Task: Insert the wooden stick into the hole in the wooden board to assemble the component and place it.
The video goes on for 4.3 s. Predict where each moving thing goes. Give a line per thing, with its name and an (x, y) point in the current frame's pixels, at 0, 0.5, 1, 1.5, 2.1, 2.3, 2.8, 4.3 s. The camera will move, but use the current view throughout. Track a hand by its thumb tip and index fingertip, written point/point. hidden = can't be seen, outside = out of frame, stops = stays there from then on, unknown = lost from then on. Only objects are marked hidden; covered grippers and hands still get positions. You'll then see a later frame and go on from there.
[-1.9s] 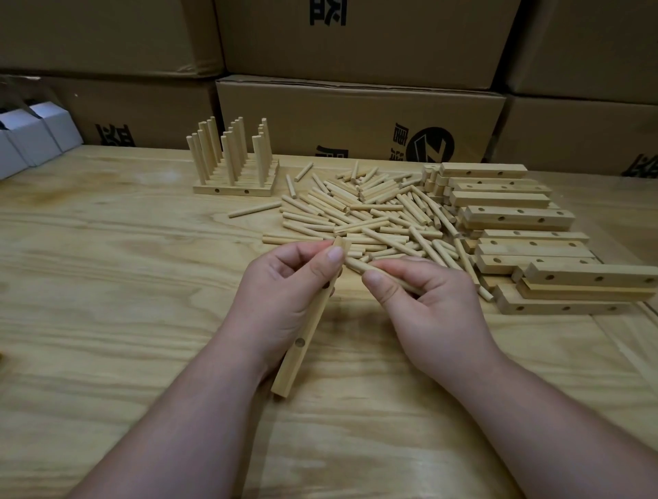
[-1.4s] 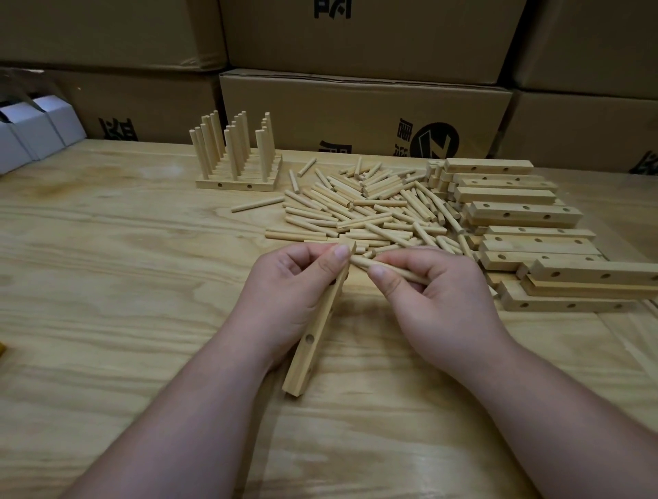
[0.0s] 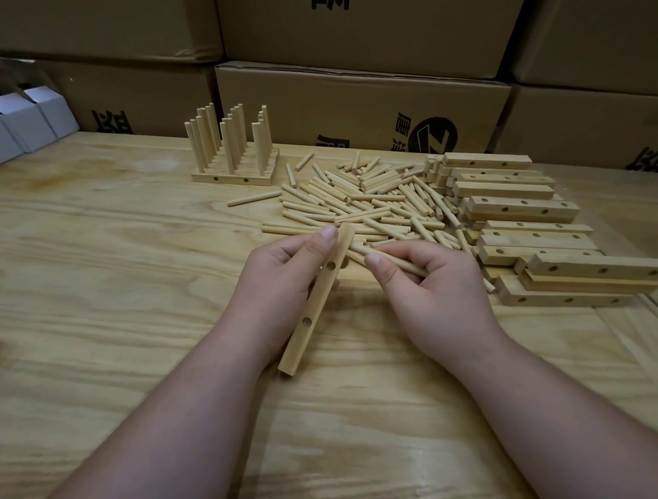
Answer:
wooden bar with holes: (318, 298) (325, 293) (335, 282) (280, 249) (290, 248) (302, 250) (311, 257) (289, 234)
wooden dowel stick: (389, 259) (393, 255) (403, 246) (297, 162) (333, 173) (358, 187) (378, 206) (306, 164)
wooden dowel stick: (360, 259) (360, 259) (360, 259) (360, 259) (363, 246) (342, 249) (355, 260) (325, 201)
left hand: (334, 223)/(350, 244) (345, 236)/(360, 246) (346, 238)/(362, 234) (258, 208)/(297, 217) (273, 201)/(312, 211) (289, 205)/(325, 213) (312, 210)/(339, 219) (284, 223)/(300, 214)
right hand: (369, 259)/(368, 250) (376, 252)/(372, 238) (383, 244)/(385, 236) (385, 257)/(378, 253) (383, 254)/(379, 252) (368, 260)/(362, 253) (363, 267)/(358, 255) (402, 267)/(400, 256)

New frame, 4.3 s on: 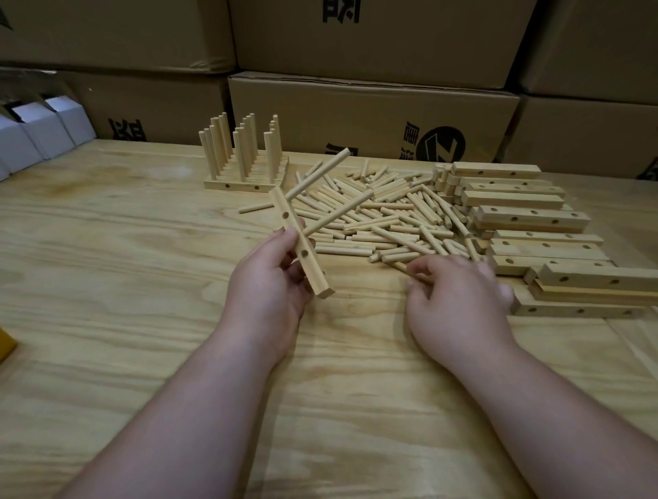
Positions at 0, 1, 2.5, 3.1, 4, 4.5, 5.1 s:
wooden bar with holes: (300, 242) (308, 244) (310, 243) (308, 242) (317, 243) (311, 244) (319, 245)
wooden dowel stick: (318, 174) (347, 177) (353, 178) (342, 170) (364, 184) (356, 182) (373, 192)
wooden dowel stick: (338, 212) (355, 224) (359, 230) (352, 222) (366, 237) (360, 234) (369, 247)
darker wooden dowel stick: (415, 274) (357, 286) (393, 325) (373, 306) (370, 298) (363, 295) (361, 303)
left hand: (295, 231)/(311, 222) (296, 223)/(330, 242) (292, 217)/(328, 243) (284, 218)/(322, 235) (302, 219)/(331, 249) (292, 219)/(324, 244) (302, 224)/(335, 248)
right hand: (411, 276)/(408, 264) (361, 291)/(348, 282) (364, 302)/(380, 283) (376, 263)/(381, 288) (362, 305)/(360, 308) (359, 300)/(347, 289) (356, 301)/(353, 312)

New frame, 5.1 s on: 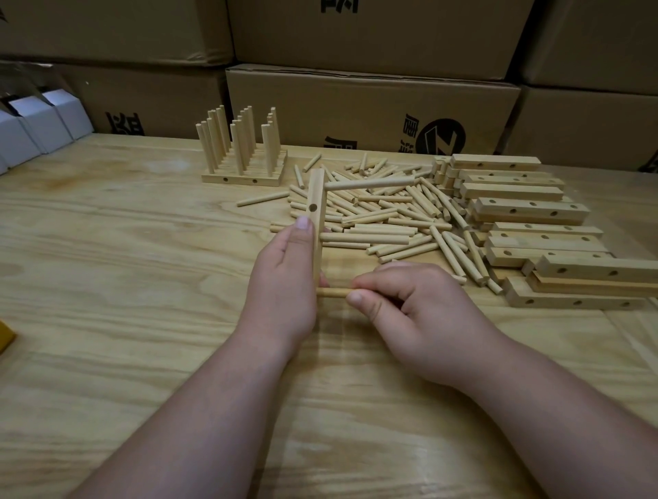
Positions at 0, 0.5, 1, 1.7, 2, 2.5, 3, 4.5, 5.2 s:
wooden bar with holes: (316, 237) (316, 236) (324, 238) (301, 223) (292, 221) (229, 193) (234, 184) (239, 184) (239, 184)
wooden dowel stick: (370, 183) (372, 187) (382, 190) (279, 140) (267, 143) (171, 148) (192, 153) (201, 152) (201, 152)
wooden dowel stick: (365, 238) (365, 241) (373, 246) (328, 174) (318, 174) (222, 151) (227, 157) (236, 154) (236, 154)
darker wooden dowel stick: (358, 294) (355, 294) (360, 299) (375, 204) (369, 205) (273, 156) (266, 163) (265, 155) (265, 155)
left hand: (299, 216)/(332, 240) (296, 216)/(335, 241) (308, 221)/(339, 238) (301, 209)/(313, 209) (295, 214)/(306, 212) (241, 232)/(238, 228) (241, 232)/(237, 224) (303, 233)/(297, 229) (327, 228)/(323, 226)
right hand: (352, 292)/(350, 303) (344, 288)/(340, 309) (351, 287)/(347, 311) (358, 266)/(361, 250) (343, 254)/(350, 246) (276, 195)/(281, 194) (270, 185)/(271, 188) (428, 272)/(422, 268) (504, 266)/(503, 223)

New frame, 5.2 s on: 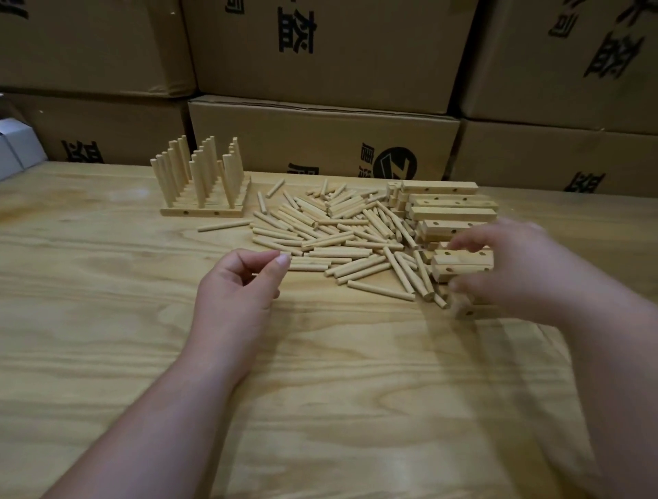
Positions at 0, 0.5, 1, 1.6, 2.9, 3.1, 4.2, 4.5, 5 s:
wooden bar with holes: (509, 269) (526, 268) (337, 305) (290, 293) (283, 324) (283, 327) (272, 309) (274, 291) (274, 289)
wooden dowel stick: (380, 291) (380, 291) (376, 290) (370, 288) (348, 274) (350, 277) (345, 263) (335, 226) (320, 216)
left hand: (281, 255)/(278, 254) (293, 261)/(291, 266) (313, 274)/(335, 259) (304, 265)/(307, 252) (312, 268)/(308, 278) (312, 268)/(308, 283) (292, 242)/(313, 271) (276, 243)/(304, 269) (269, 242)/(303, 267)
right hand: (442, 283)/(440, 244) (485, 265)/(467, 255) (337, 256)/(331, 238) (364, 279)/(370, 276) (344, 276)/(339, 268) (347, 278)/(337, 270) (337, 252)/(328, 259) (407, 219)/(396, 239) (369, 289)/(348, 272)

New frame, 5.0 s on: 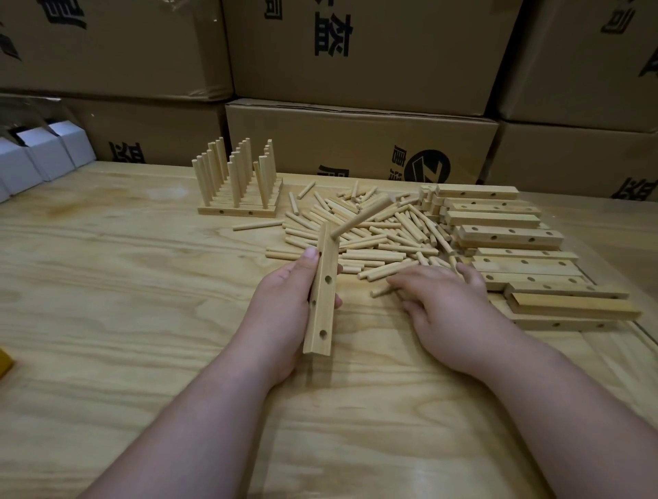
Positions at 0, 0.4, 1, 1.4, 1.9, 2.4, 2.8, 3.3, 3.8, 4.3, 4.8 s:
wooden bar with holes: (323, 289) (325, 287) (331, 291) (326, 291) (329, 295) (326, 278) (314, 274) (315, 273) (306, 267) (301, 267) (298, 269)
wooden dowel stick: (361, 217) (370, 221) (387, 237) (383, 237) (392, 252) (375, 223) (356, 211) (356, 211) (329, 195) (334, 201) (340, 214)
wooden dowel stick: (396, 287) (397, 286) (380, 287) (375, 292) (376, 300) (372, 270) (360, 255) (360, 256) (341, 237) (343, 243) (344, 258)
wooden dowel stick: hidden hidden hidden hidden hidden hidden (433, 276) (412, 283) (372, 284) (360, 299) (346, 312)
left hand: (309, 242)/(340, 269) (310, 240)/(338, 269) (320, 243)/(351, 271) (318, 244)/(345, 264) (336, 253)/(338, 284) (316, 241)/(346, 260) (301, 236)/(331, 255) (299, 238)/(332, 254) (282, 236)/(327, 265) (282, 235)/(315, 267) (278, 237)/(314, 256)
right hand: (405, 294)/(383, 275) (391, 286)/(382, 283) (367, 293)/(361, 282) (359, 296)/(352, 282) (358, 286)/(350, 303) (392, 243)/(378, 268) (425, 276)/(419, 280) (392, 295)/(403, 298) (387, 290)/(379, 288) (360, 309)/(358, 300) (346, 312)/(340, 313)

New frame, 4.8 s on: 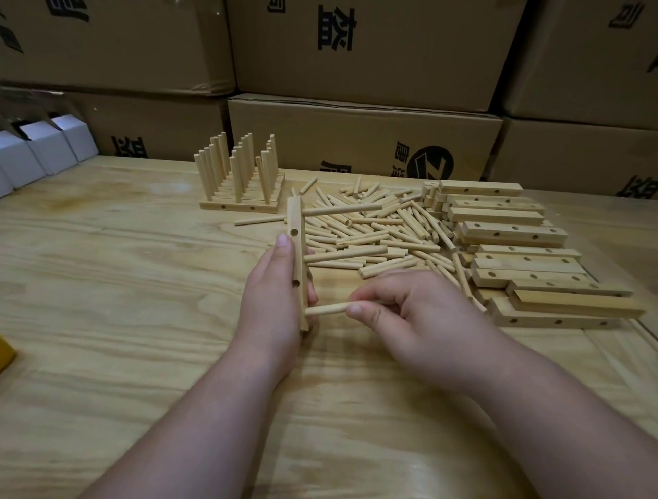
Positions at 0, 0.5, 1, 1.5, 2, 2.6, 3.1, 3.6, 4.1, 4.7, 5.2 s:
wooden bar with holes: (299, 263) (307, 261) (313, 266) (318, 272) (302, 264) (308, 267) (303, 264) (301, 262) (292, 247) (226, 208) (237, 214)
wooden dowel stick: (342, 209) (356, 210) (357, 213) (363, 221) (336, 203) (352, 210) (336, 202) (324, 194) (269, 182) (186, 179) (197, 186)
wooden dowel stick: (345, 253) (356, 260) (358, 258) (361, 267) (347, 248) (356, 259) (348, 247) (342, 238) (315, 204) (223, 177) (231, 182)
wooden dowel stick: (347, 307) (353, 314) (367, 309) (369, 317) (357, 296) (353, 314) (358, 299) (363, 286) (360, 226) (260, 174) (265, 179)
left hand: (280, 232)/(316, 251) (288, 233)/(323, 253) (296, 232)/(330, 252) (299, 237)/(330, 264) (277, 232)/(315, 256) (289, 236)/(321, 266) (279, 235)/(314, 253) (277, 234)/(312, 252) (278, 233)/(296, 231) (251, 241)/(271, 230) (252, 244)/(277, 235)
right hand: (348, 307)/(341, 308) (352, 310)/(343, 320) (392, 245)/(384, 243) (390, 253)/(381, 256) (392, 246)/(390, 287) (354, 291)/(388, 331) (387, 252)/(379, 286) (411, 236)/(396, 211) (334, 273)/(337, 265) (263, 202)/(262, 193) (272, 205)/(269, 198)

